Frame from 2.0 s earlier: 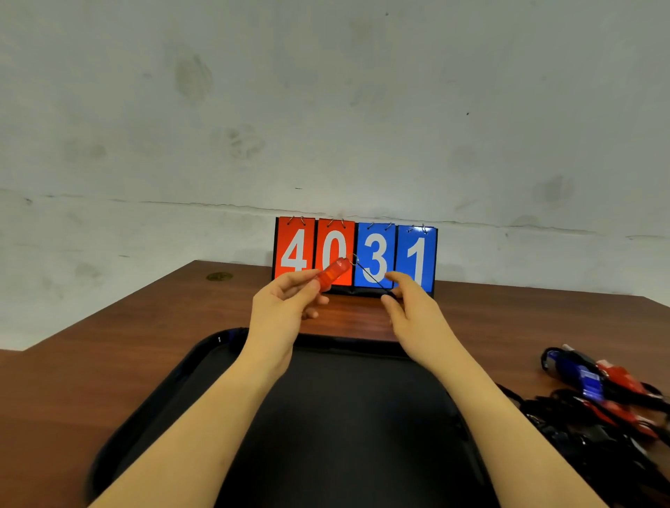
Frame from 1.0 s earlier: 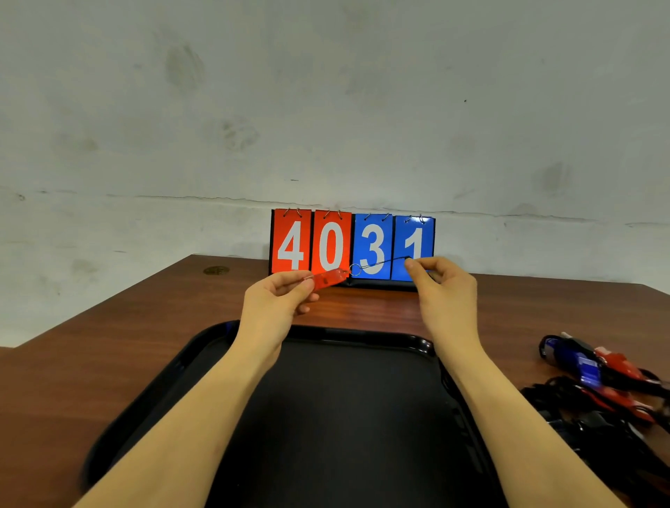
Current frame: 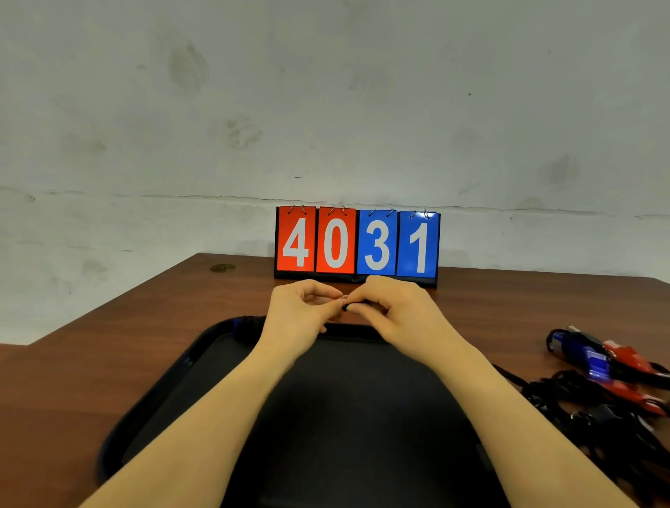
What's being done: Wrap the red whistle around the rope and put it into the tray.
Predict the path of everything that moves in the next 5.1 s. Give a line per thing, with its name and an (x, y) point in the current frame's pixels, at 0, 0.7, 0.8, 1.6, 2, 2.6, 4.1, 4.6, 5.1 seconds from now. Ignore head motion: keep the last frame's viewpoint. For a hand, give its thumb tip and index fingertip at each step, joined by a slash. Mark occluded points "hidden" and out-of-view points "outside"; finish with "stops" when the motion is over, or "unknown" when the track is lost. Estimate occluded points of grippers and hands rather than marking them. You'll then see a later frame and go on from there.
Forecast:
red whistle with black rope: (343, 300) (385, 325) (387, 325) (361, 278) (350, 286) (373, 301) (357, 295) (378, 318) (376, 292)
left hand: (346, 297)/(345, 290) (364, 322)/(366, 305) (366, 322)/(367, 306) (342, 284)/(340, 272) (338, 286)/(332, 259) (356, 298)/(365, 281) (335, 295)/(343, 278) (356, 312)/(369, 299) (354, 295)/(359, 279)
right hand: (347, 304)/(339, 295) (366, 291)/(362, 283) (368, 287)/(367, 282) (351, 304)/(342, 306) (354, 293)/(346, 295) (374, 273)/(368, 265) (367, 273)/(357, 277) (381, 272)/(373, 274) (375, 282)/(371, 286)

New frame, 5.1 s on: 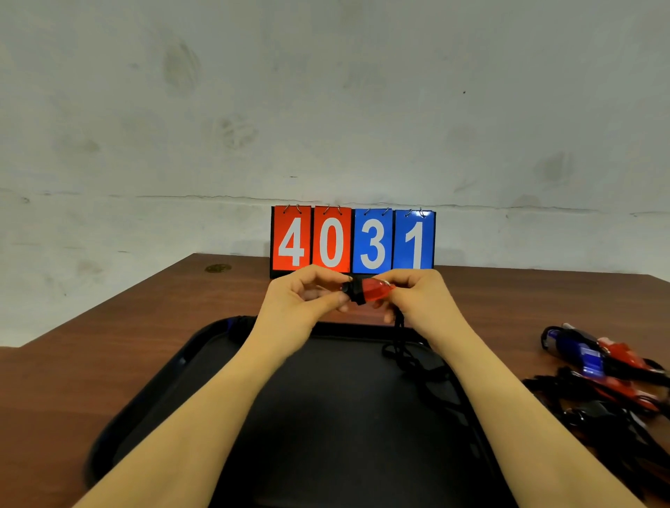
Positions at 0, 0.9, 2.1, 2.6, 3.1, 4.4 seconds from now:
red whistle with black rope: (368, 290) (343, 293) (357, 278) (347, 285) (344, 296) (364, 302)
left hand: (346, 294)/(351, 278) (327, 290)/(334, 276) (340, 287)/(341, 274) (328, 289)/(330, 276) (331, 294)/(340, 276) (358, 310)/(360, 285)
right hand: (368, 281)/(364, 285) (359, 280)/(349, 277) (365, 280)/(360, 284) (352, 300)/(346, 304) (357, 297)/(350, 289) (369, 280)/(366, 277)

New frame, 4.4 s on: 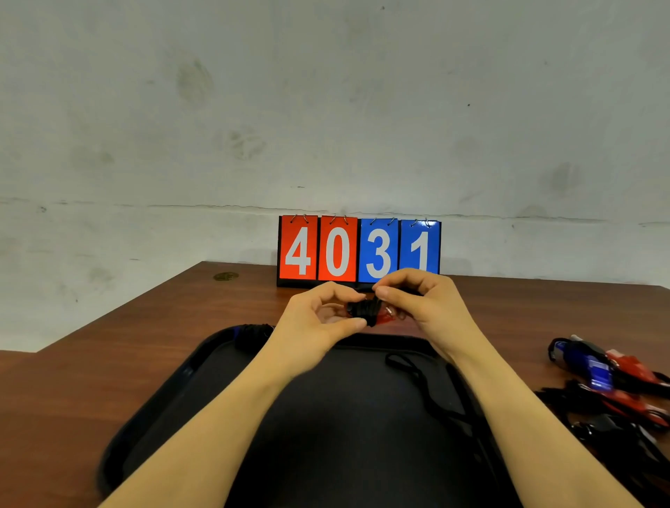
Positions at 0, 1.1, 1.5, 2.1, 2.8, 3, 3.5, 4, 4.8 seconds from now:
red whistle with black rope: (371, 311) (344, 297) (341, 301) (347, 301) (339, 304) (337, 305) (338, 303) (333, 301) (347, 309)
left hand: (365, 319)/(368, 295) (356, 302)/(351, 279) (355, 308)/(351, 288) (361, 309)/(357, 288) (356, 301)/(355, 289) (353, 297)/(357, 286) (354, 299)/(361, 289) (348, 301)/(354, 296) (361, 317)/(364, 290)
right hand: (376, 289)/(373, 286) (358, 301)/(361, 298) (359, 300)/(354, 291) (363, 292)/(361, 290) (359, 302)/(352, 294) (356, 307)/(354, 301) (357, 306)/(358, 300) (354, 308)/(352, 302) (360, 308)/(364, 304)

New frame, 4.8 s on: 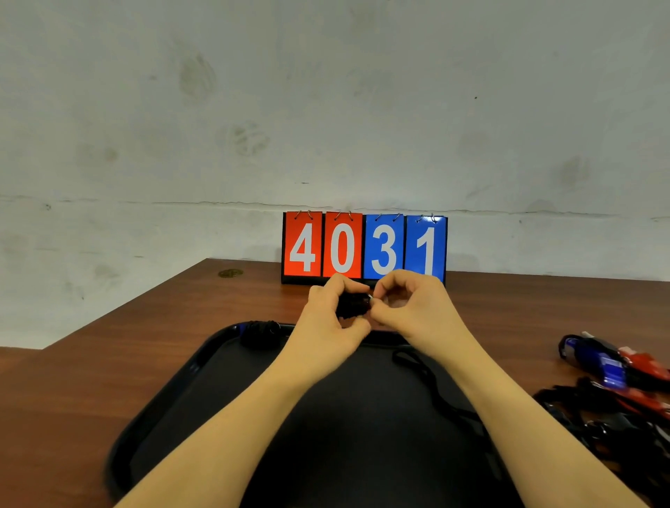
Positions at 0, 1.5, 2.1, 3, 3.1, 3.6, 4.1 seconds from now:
red whistle with black rope: (354, 305) (356, 301) (353, 296) (234, 366) (231, 373) (228, 366) hidden
left hand: (368, 313)/(371, 286) (358, 303)/(364, 278) (365, 302)/(352, 280) (240, 377)/(242, 347) (237, 386)/(238, 357) (236, 375)/(234, 344) (263, 353)/(268, 341)
right hand: (367, 304)/(370, 300) (370, 294)/(371, 295) (369, 281)/(373, 282) (250, 355)/(257, 358) (250, 362)/(256, 368) (247, 355)/(252, 358) (300, 350)/(300, 356)

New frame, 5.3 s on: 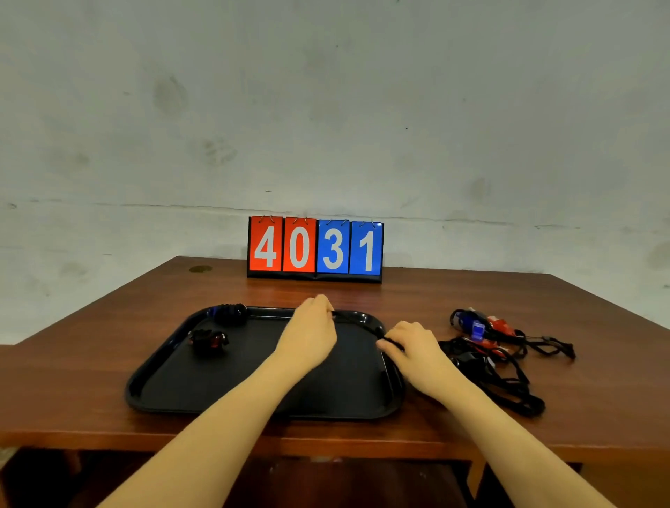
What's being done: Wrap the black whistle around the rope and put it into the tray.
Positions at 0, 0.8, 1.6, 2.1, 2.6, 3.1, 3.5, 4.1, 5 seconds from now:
black whistle with black rope: (385, 338) (349, 310) (349, 327) (346, 312) (334, 285) (320, 279) (320, 280) (305, 276) (323, 281)
left hand: (328, 307)/(332, 309) (298, 302)/(301, 299) (334, 325)/(335, 321) (349, 317)/(347, 296) (348, 289)/(345, 270) (327, 278)/(327, 263) (321, 278)/(318, 269) (295, 275)/(295, 267) (312, 284)/(310, 279)
right hand: (376, 337)/(382, 350) (348, 302)/(344, 313) (354, 334)/(365, 328) (358, 292)/(359, 303) (356, 248)/(348, 255) (357, 267)/(357, 277) (358, 267)/(357, 278) (360, 272)/(356, 264) (316, 300)/(312, 294)

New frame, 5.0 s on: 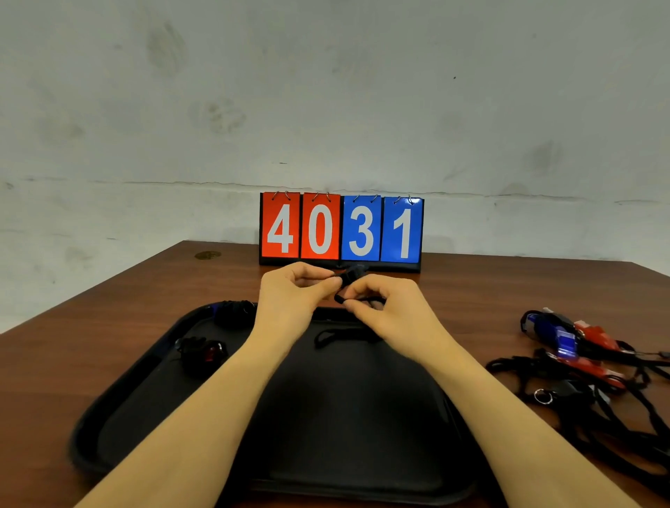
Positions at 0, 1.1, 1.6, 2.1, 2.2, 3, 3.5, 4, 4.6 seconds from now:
black whistle with black rope: (353, 274) (384, 300) (350, 262) (347, 283) (350, 284) (381, 299) (352, 268) (342, 284) (367, 297)
left hand: (338, 279)/(336, 272) (360, 301)/(364, 287) (330, 270)/(328, 261) (337, 282)/(342, 267) (338, 284)/(345, 271) (356, 300)/(369, 288) (334, 278)/(336, 266) (329, 283)/(336, 268) (346, 296)/(359, 286)
right hand: (344, 300)/(338, 292) (376, 273)/(374, 269) (353, 294)/(347, 294) (360, 282)/(354, 276) (362, 279)/(354, 272) (382, 274)/(378, 269) (361, 292)/(356, 298) (359, 285)/(350, 282) (368, 278)/(363, 272)

